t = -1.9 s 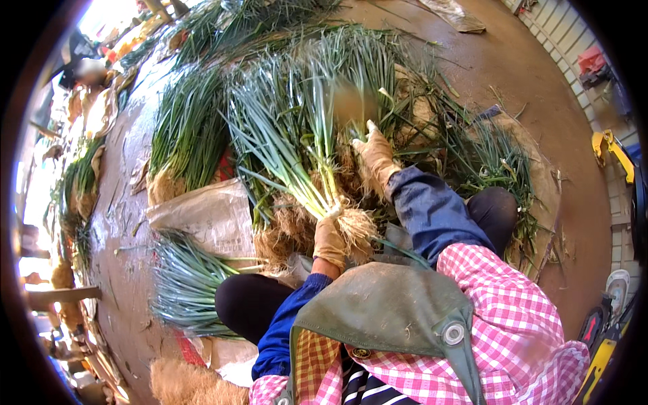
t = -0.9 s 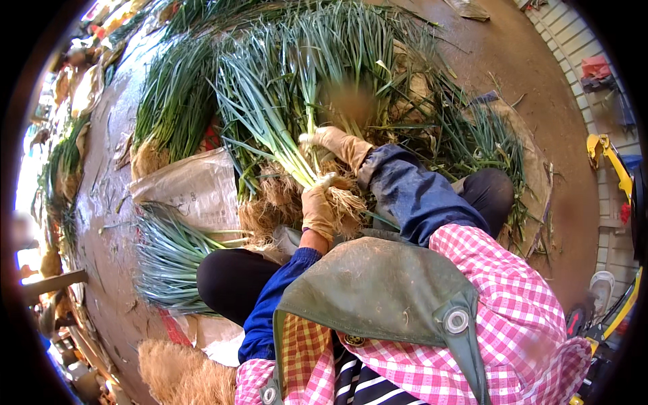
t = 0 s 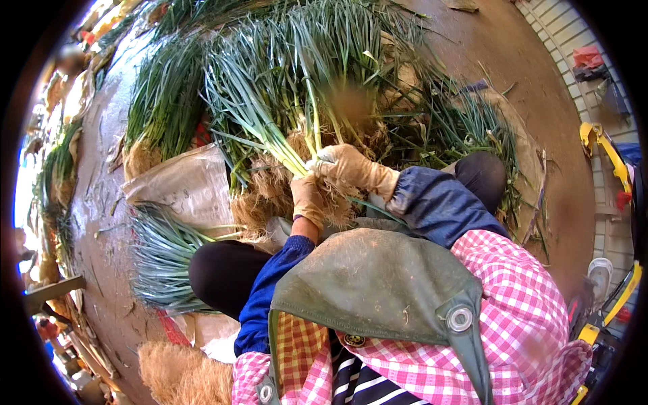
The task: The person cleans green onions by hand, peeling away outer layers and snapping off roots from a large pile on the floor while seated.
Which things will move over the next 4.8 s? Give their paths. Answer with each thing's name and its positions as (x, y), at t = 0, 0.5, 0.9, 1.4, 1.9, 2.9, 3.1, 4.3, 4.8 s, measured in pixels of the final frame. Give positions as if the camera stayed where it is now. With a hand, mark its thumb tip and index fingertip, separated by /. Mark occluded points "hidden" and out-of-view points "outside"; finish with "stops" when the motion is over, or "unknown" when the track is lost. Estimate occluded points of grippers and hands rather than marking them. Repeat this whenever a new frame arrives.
right hand: (314, 162)/(317, 168) (320, 157)/(316, 161) (335, 128)/(338, 132) (309, 146)/(306, 151) (311, 119)/(316, 125) (415, 134)/(395, 119) (489, 133)/(493, 120) (334, 147)/(336, 157) (318, 161)/(312, 167)

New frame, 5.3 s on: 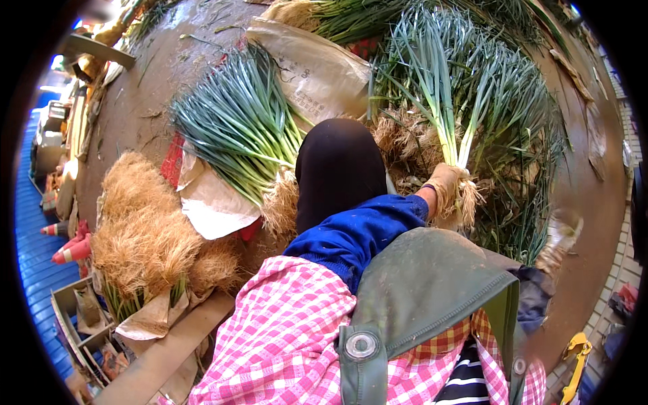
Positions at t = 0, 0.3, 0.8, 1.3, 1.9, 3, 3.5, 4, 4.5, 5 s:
bunch of green onions: (443, 116) (449, 123) (469, 149) (487, 34) (503, 32) (577, 103) (581, 152) (606, 187) (588, 155) (586, 105)
left hand: (466, 171)/(465, 174) (464, 173)/(465, 177) (410, 179)/(403, 169) unknown
right hand: (576, 214)/(567, 212) (473, 160)/(459, 153) (476, 106)/(469, 101) (554, 181)/(551, 173) (598, 151)/(596, 129) unknown

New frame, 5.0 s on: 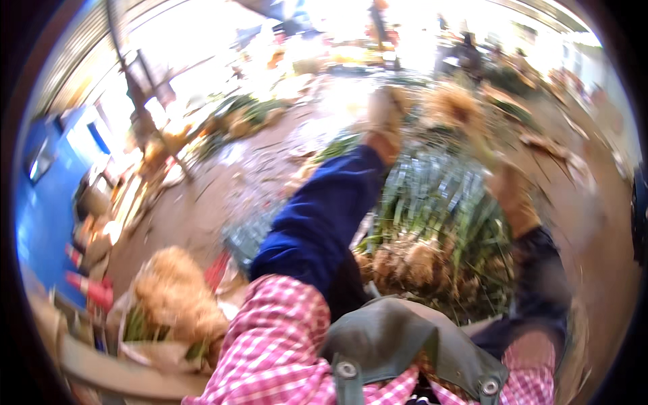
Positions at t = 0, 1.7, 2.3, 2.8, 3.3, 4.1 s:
bunch of green onions: (488, 162) (475, 196) (472, 214) (498, 218) (512, 221) (393, 186)
left hand: (395, 90)/(403, 101) (389, 118)/(386, 115) (395, 149)/(395, 145) (410, 149)/(418, 147) (428, 245)/(443, 232) (214, 138)/(209, 136)
right hand: (485, 176)/(489, 162) (466, 192)/(469, 189) (464, 222)/(462, 218) (494, 227)/(484, 228) (502, 219)/(493, 220) (465, 249)/(461, 249)

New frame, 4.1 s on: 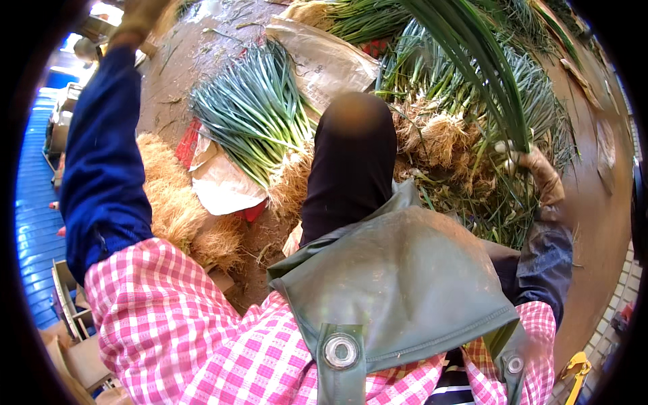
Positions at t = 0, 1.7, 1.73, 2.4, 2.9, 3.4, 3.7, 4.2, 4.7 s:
bunch of green onions: hidden (477, 105) (473, 102) (462, 108) (455, 103) (466, 84) (462, 83) (466, 107) (469, 106)
left hand: outside (447, 123)/(453, 134) (448, 123)/(454, 136) (445, 132)/(458, 149) (433, 134)/(440, 142) (460, 114)/(464, 118) (455, 133)/(463, 139) (457, 129)/(464, 136) (451, 135)/(453, 145)
right hand: (512, 152)/(505, 148) (430, 163)/(432, 165) (424, 173)/(425, 174) (451, 106)/(447, 109) (447, 125)/(440, 128) (525, 242)/(531, 242) (493, 139)/(498, 150) (481, 123)/(477, 125) (456, 164)/(453, 172)

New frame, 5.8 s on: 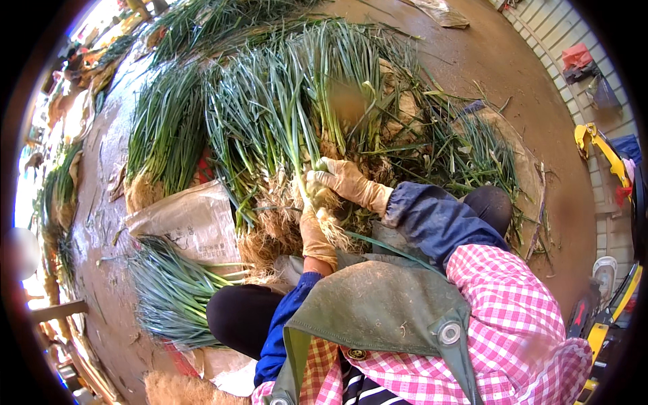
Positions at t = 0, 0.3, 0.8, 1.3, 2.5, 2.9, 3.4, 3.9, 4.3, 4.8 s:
bunch of green onions: (297, 152) (298, 155) (279, 157) (268, 152) (264, 156) (300, 155) (294, 157) (327, 161) (309, 153) (289, 172)
left hand: (307, 199)/(322, 193) (316, 197)/(328, 192) (300, 194)/(307, 188) (298, 190)/(306, 183) (297, 186)/(297, 179) (325, 193)/(330, 190) (316, 190)/(323, 187) (345, 199)/(341, 199) (331, 203)/(328, 202) (315, 204)/(323, 202)
right hand: (316, 177)/(317, 175) (370, 221)/(366, 222) (411, 144)/(419, 140) (360, 127)/(366, 124) (320, 140)/(328, 140) (318, 164)/(327, 154) (362, 139)/(363, 144) (336, 145)/(347, 148) (303, 230)/(299, 234) (331, 159)/(330, 169)

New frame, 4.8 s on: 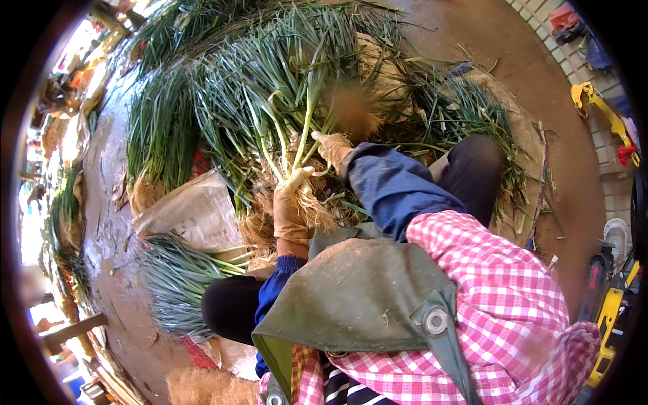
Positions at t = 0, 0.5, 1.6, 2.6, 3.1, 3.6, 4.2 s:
bunch of green onions: (287, 137) (305, 127) (309, 128) (314, 130) (311, 134) (303, 137) (309, 136)
left hand: (314, 165)/(321, 163) (311, 166)/(318, 164) (326, 173)/(328, 171) (342, 173)/(341, 171) (325, 170)/(328, 167) (330, 173)/(335, 168) (309, 172)/(322, 169)
right hand: (332, 127)/(333, 137) (337, 123)/(330, 132) (316, 175)/(318, 182) (332, 133)/(334, 138) (387, 174)/(391, 168) (320, 144)/(321, 153) (344, 213)/(350, 217)

